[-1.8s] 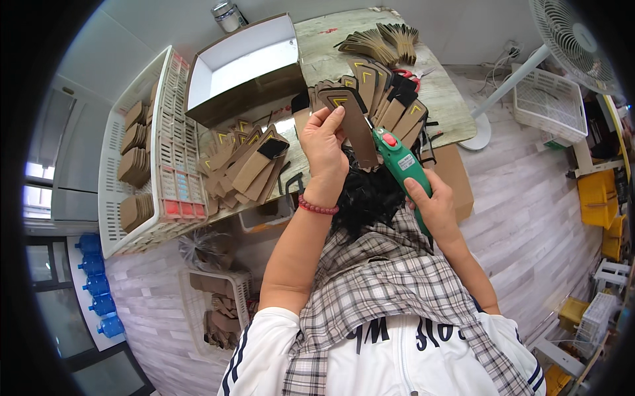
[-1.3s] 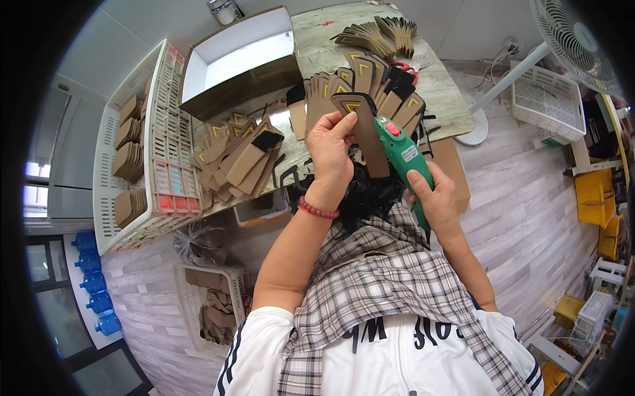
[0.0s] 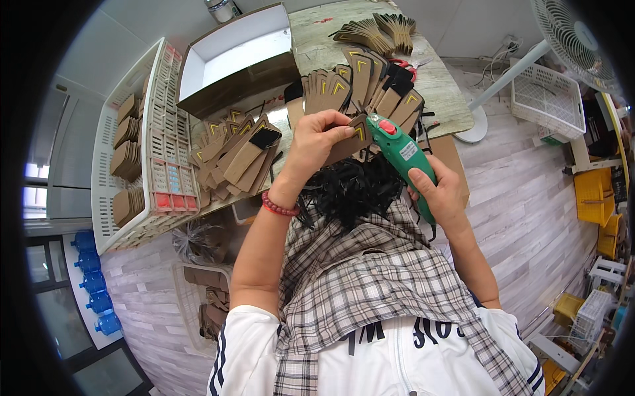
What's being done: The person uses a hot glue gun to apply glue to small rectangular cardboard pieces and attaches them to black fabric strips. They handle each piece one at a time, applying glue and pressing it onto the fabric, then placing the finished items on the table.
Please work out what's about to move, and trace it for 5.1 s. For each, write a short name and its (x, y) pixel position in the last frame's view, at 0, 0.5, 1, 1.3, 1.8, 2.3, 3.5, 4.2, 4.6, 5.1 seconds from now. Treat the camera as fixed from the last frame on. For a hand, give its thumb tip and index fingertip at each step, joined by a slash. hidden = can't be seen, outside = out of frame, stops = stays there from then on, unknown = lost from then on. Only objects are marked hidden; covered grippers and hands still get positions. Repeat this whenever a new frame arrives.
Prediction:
green electric cutting tool: (404, 154) (404, 162) (396, 167) (399, 166) (402, 166) (405, 165) (397, 153) stops
brown strip with yellow chevron: (345, 142) (304, 123) (300, 124) (307, 126) (281, 116) (229, 149) stops
brown strip with yellow chevron: (334, 96) (334, 96) (334, 96) (334, 96) (334, 96) (337, 93) (354, 126) (352, 142) (339, 129) (344, 140)
left hand: (350, 128)/(350, 125) (311, 135)/(315, 135) (331, 128)/(330, 123) (339, 130)/(338, 125) (310, 126)/(308, 121) (340, 101)/(328, 92) (337, 105)/(334, 106) (345, 120)/(346, 118) (335, 114)/(340, 111) (346, 127)/(347, 129)
right hand: (410, 170)/(408, 167) (409, 180)/(409, 175) (403, 188)/(404, 181) (405, 186)/(405, 180) (408, 185)/(410, 179) (411, 181)/(412, 180) (401, 171)/(402, 170) (406, 172)/(406, 170) stops

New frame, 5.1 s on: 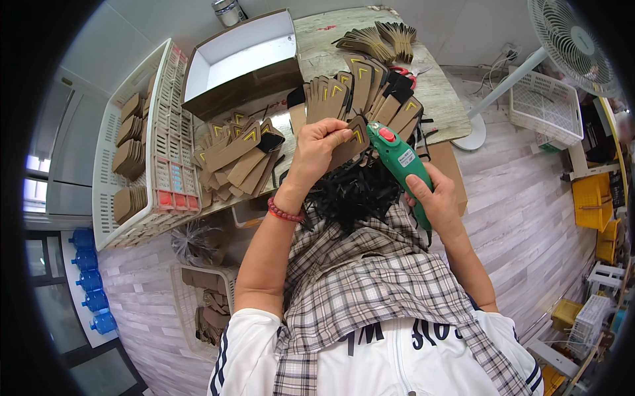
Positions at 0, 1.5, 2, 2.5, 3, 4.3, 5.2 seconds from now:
brown strip with yellow chevron: (346, 145) (236, 136) stops
brown strip with yellow chevron: (333, 100) (333, 100) (322, 99) (335, 133) (333, 130) (347, 150) (348, 149)
left hand: (348, 132)/(350, 134) (314, 97)/(300, 91) (322, 94)/(316, 91) (340, 124)/(320, 115) (323, 114)/(322, 116) (344, 130)/(347, 128) (347, 138)/(347, 139)

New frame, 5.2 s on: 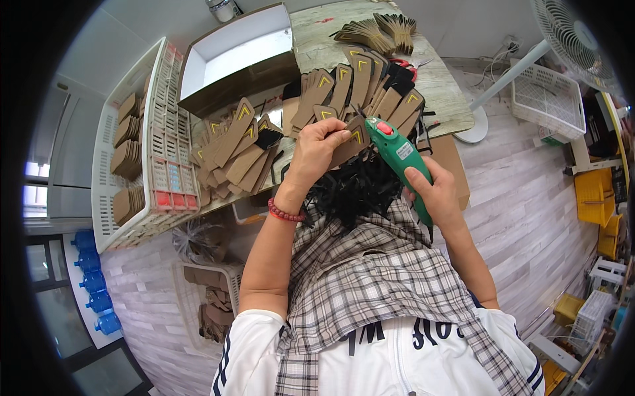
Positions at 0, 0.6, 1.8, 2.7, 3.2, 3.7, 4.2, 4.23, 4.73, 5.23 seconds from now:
brown strip with yellow chevron: (346, 145) (352, 141) (360, 152) (240, 147) stops
brown strip with yellow chevron: (324, 113) (324, 113) (324, 113) (325, 132) (350, 136) (355, 152) (338, 134) (338, 135) (345, 150) (348, 120)
left hand: (346, 132)/(346, 133) (338, 118)/(337, 116) (354, 130)/(353, 124) (319, 109)/(317, 112) (333, 113)/(333, 114) (343, 127)/(346, 126) (335, 121)/(340, 123) (336, 121)/(340, 124) (348, 137)/(347, 138) (328, 138)/(331, 137)

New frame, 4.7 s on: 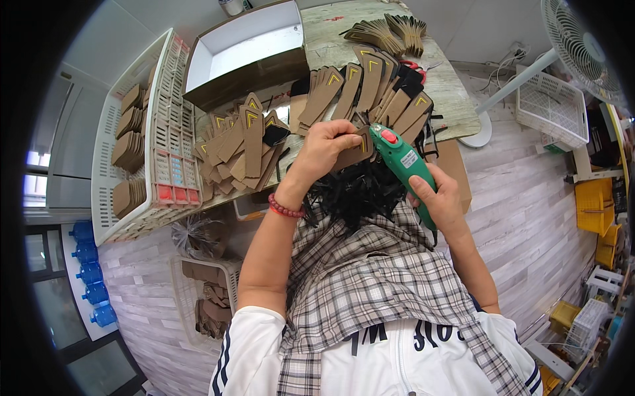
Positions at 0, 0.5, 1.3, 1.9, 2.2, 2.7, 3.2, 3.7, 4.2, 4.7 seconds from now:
green electric cutting tool: (404, 159) (408, 164) (403, 171) (404, 176) (404, 174) (398, 168) (401, 163) (400, 148) stops
brown strip with yellow chevron: (353, 150) (357, 120) (318, 116) (325, 101) (329, 106) (333, 111) (231, 138) stops
brown strip with yellow chevron: (322, 96) (322, 96) (322, 96) (322, 96) (322, 96) (322, 96) (322, 96) (322, 95) (356, 126) (364, 146)
left hand: (356, 137)/(355, 138) (336, 137)/(339, 136) (349, 129)/(345, 122) (350, 132)/(347, 127) (353, 137)/(352, 131) (357, 145)/(357, 138) (323, 94)/(313, 91) (319, 88)/(316, 88) (337, 106)/(336, 109) (351, 120)/(352, 119)
right hand: (410, 179)/(409, 175) (413, 183)/(413, 179) (408, 192)/(410, 186) (410, 197)/(414, 189) (410, 195)/(415, 188) (404, 187)/(407, 181) (406, 181)/(408, 179) (405, 167)/(406, 168) (402, 175)/(403, 171) (407, 172)/(406, 170)

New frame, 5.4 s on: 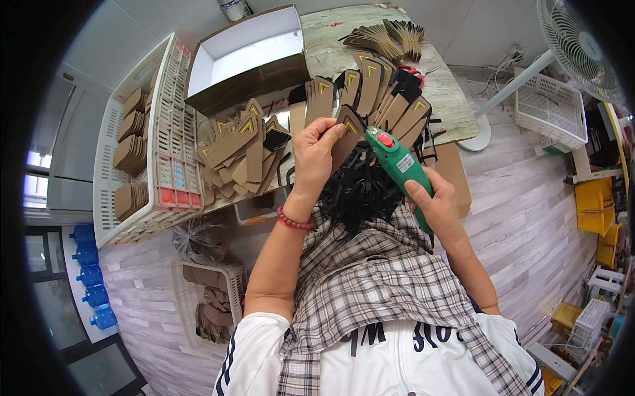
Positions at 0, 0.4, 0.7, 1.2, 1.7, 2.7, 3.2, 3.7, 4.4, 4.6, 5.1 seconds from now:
green electric cutting tool: (400, 163) (402, 162) (412, 157) (410, 171) (400, 173) (393, 164) (392, 154) (393, 154) (402, 152) (402, 157) (401, 158)
brown strip with yellow chevron: (344, 138) (350, 152) (324, 144) (335, 113) (314, 126) (234, 141) stops
brown strip with yellow chevron: (321, 98) (321, 98) (321, 98) (321, 98) (321, 98) (321, 98) (320, 94) (347, 111) (356, 139) (343, 126) (345, 130)
left hand: (341, 126)/(346, 126) (353, 141)/(355, 142) (321, 116)/(319, 116) (345, 138)/(347, 135) (346, 135)/(342, 129) (317, 100)/(307, 98) (317, 95)/(318, 93) (335, 105)/(332, 107) (350, 122)/(351, 121) (341, 117)/(346, 114) (343, 124)/(347, 123)
right hand: (406, 183)/(407, 178) (408, 182)/(407, 177) (416, 177)/(415, 172) (414, 191)/(414, 185) (405, 195)/(408, 186) (400, 183)/(401, 178) (398, 173)/(400, 169) (398, 174)/(400, 169) (406, 172)/(406, 168) (408, 176)/(407, 171) (406, 178)/(405, 172)

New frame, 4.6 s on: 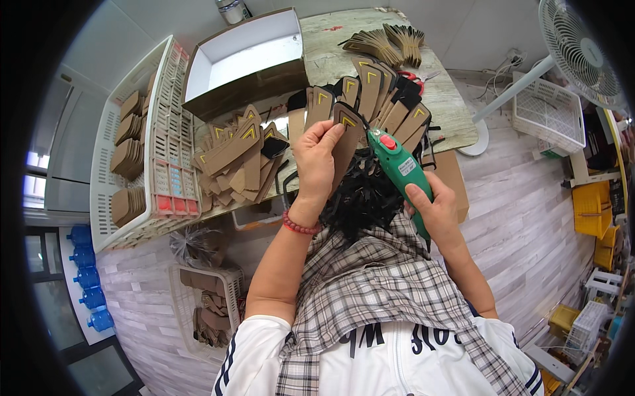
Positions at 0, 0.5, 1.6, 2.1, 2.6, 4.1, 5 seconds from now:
green electric cutting tool: (401, 166) (400, 168) (403, 172) (385, 175) (385, 178) (389, 163) (401, 165)
brown strip with yellow chevron: (344, 142) (345, 144) (326, 146) (267, 146) (312, 154) (225, 146) (225, 146)
brown strip with yellow chevron: (319, 106) (319, 106) (319, 106) (319, 106) (319, 106) (331, 130) (361, 145)
left hand: (340, 125)/(345, 123) (342, 133)/(346, 132) (337, 134)/(334, 135) (274, 135)/(271, 133) (317, 144)/(314, 143) (316, 110)/(314, 110) (346, 123)/(338, 123)
right hand: (407, 186)/(406, 181) (405, 189)/(404, 182) (410, 193)/(410, 185) (393, 194)/(394, 185) (395, 198)/(395, 190) (393, 183)/(395, 178) (405, 185)/(405, 182)

